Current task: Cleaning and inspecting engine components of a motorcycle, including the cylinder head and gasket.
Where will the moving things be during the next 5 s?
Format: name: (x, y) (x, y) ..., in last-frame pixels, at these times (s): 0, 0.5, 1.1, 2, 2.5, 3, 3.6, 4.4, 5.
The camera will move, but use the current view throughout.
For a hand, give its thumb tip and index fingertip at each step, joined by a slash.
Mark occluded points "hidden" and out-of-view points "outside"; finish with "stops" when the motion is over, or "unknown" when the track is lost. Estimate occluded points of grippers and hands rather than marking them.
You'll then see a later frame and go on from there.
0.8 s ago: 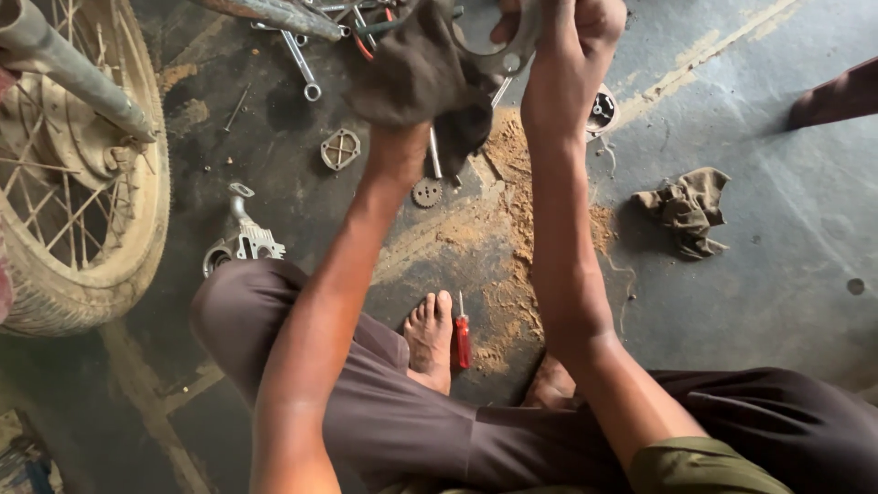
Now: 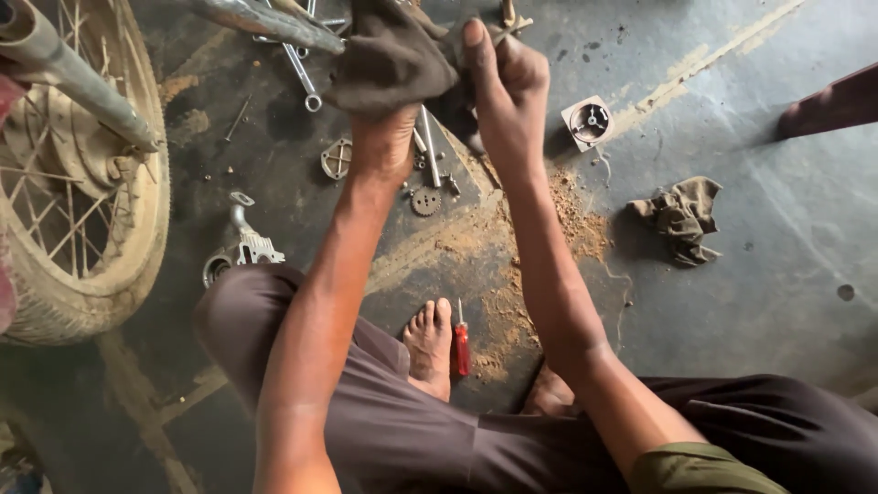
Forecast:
metal cylinder head gasket: (491, 25) (481, 26) (492, 26) (494, 23) (484, 38) (485, 35) (478, 84) (449, 92) (472, 40)
dark grey-brown rag: (395, 66) (374, 65) (387, 66) (357, 59) (328, 56) (325, 62) (291, 44) (248, 67) (366, 58)
left hand: (423, 85)/(398, 49) (388, 73)/(366, 37) (426, 89)/(413, 57) (387, 91)/(375, 57) (360, 72)/(328, 31) (357, 88)/(341, 48) (232, 36)/(211, 7) (259, 52)/(250, 28) (377, 65)/(344, 17)
right hand: (477, 39)/(455, 64) (483, 59)/(465, 100) (488, 76)/(457, 111) (501, 93)/(460, 114) (480, 120)/(443, 132) (499, 110)/(459, 125) (476, 155)/(446, 180) (461, 156)/(434, 177) (481, 107)/(457, 140)

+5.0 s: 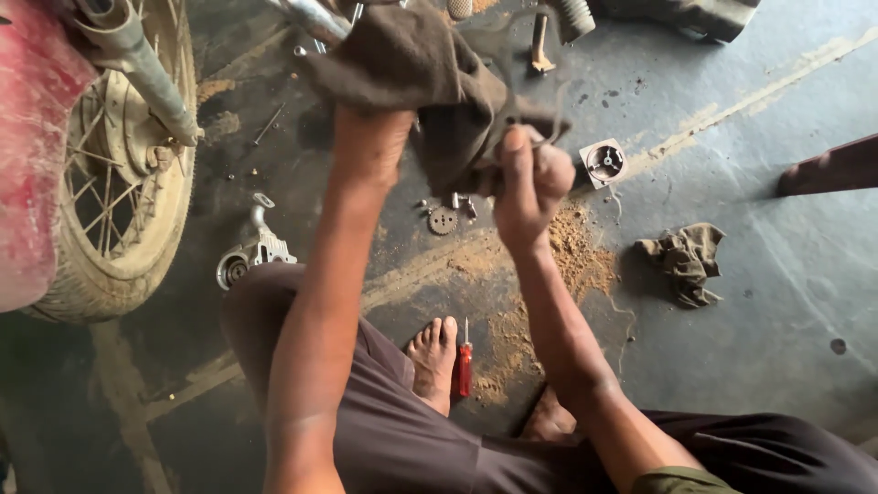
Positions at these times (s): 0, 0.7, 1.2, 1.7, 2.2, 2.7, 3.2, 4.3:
metal cylinder head gasket: (519, 80) (546, 50) (514, 59) (516, 74) (505, 111) (488, 104) (482, 96) (429, 104)
dark grey-brown rag: (425, 85) (524, 246) stops
left hand: (428, 92)/(403, 48) (500, 196)/(507, 158) (490, 102)/(491, 96) (485, 116)/(489, 112) (475, 137)/(462, 132) (452, 126)/(452, 125) (421, 120)/(433, 125) outside
right hand: (520, 138)/(492, 165) (580, 103)/(545, 130) (526, 92)/(531, 94) (534, 87)/(560, 34) (554, 58)/(562, 34) (534, 84)/(529, 66) (524, 81)/(523, 67) (435, 110)/(429, 99)

